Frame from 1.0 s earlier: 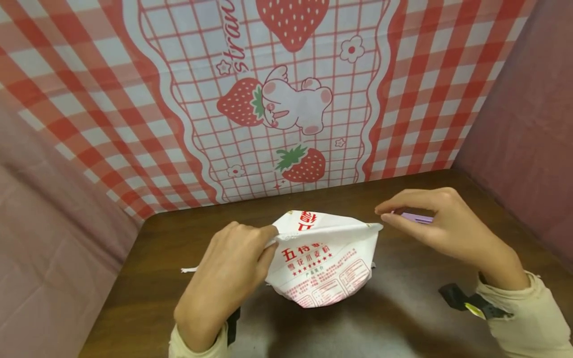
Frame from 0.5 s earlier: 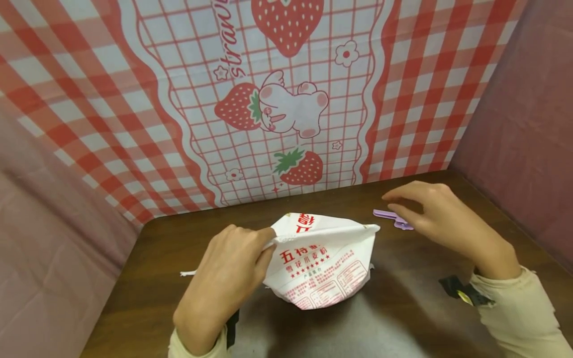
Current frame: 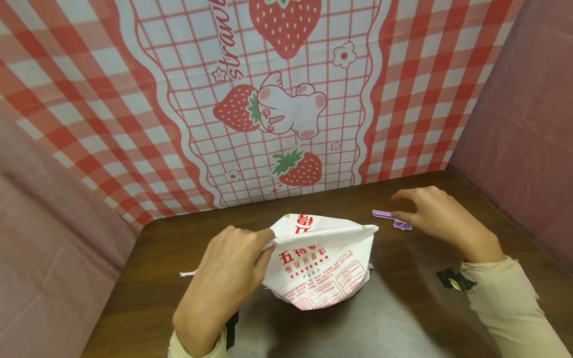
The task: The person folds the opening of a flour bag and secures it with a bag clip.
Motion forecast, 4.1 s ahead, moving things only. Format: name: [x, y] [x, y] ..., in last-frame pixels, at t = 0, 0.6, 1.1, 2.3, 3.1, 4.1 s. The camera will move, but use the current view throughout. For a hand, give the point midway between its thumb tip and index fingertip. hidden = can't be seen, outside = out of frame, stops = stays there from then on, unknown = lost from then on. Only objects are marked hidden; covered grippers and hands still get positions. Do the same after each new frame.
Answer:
purple bag clip: [396, 218] [398, 217] [397, 224] [408, 222] [402, 210] [399, 202]
right hand: [395, 209] [401, 222] [404, 227] [406, 221] [403, 211] [400, 203]

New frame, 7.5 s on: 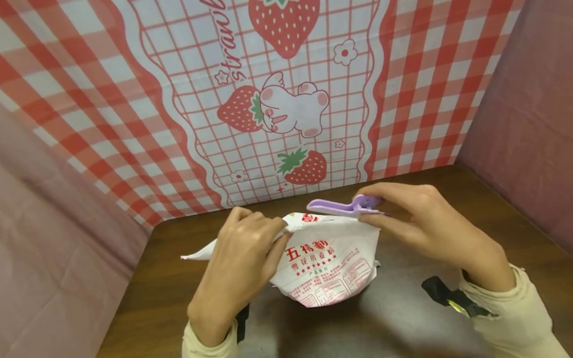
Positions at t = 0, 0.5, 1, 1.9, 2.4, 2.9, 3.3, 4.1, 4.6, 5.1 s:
purple bag clip: [346, 208] [359, 193] [358, 198] [345, 210] [345, 214] [344, 215] [339, 224] [338, 231] [341, 226] [340, 224]
right hand: [362, 214] [376, 200] [377, 208] [364, 218] [356, 222] [358, 219] [354, 224] [348, 231] stops

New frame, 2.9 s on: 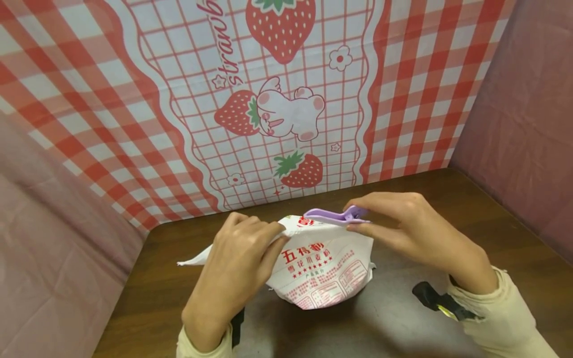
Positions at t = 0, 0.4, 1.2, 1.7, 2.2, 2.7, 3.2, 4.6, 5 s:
white flour bag with red print: [313, 262] [313, 261] [314, 262] [313, 261] [313, 261] [313, 261] [313, 260] [314, 261] [328, 265]
purple bag clip: [339, 217] [335, 225] [334, 233] [337, 228] [335, 226] [336, 224] [335, 224] [339, 232] [343, 237]
left hand: [292, 237] [293, 237] [292, 239] [292, 235] [292, 231] [295, 229] [297, 228] [299, 235] [332, 252]
right hand: [353, 221] [349, 226] [344, 233] [339, 231] [343, 232] [341, 226] [340, 225] [362, 213] [356, 232]

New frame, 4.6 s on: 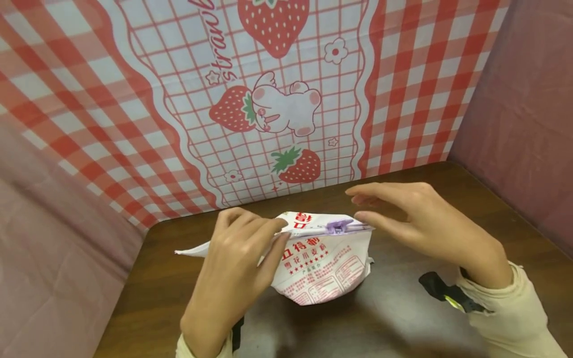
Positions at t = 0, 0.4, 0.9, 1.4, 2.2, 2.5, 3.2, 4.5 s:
white flour bag with red print: [311, 258] [324, 262] [308, 258] [308, 258] [306, 255] [306, 251] [305, 245] [302, 233]
purple bag clip: [335, 229] [338, 234] [333, 234] [333, 234] [333, 230] [331, 227] [329, 219] [324, 203]
left hand: [294, 232] [326, 250] [307, 306] [296, 283] [311, 279] [310, 277] [309, 270] [307, 255]
right hand: [358, 209] [351, 228] [375, 228] [359, 268] [351, 262] [350, 258] [349, 252] [343, 238]

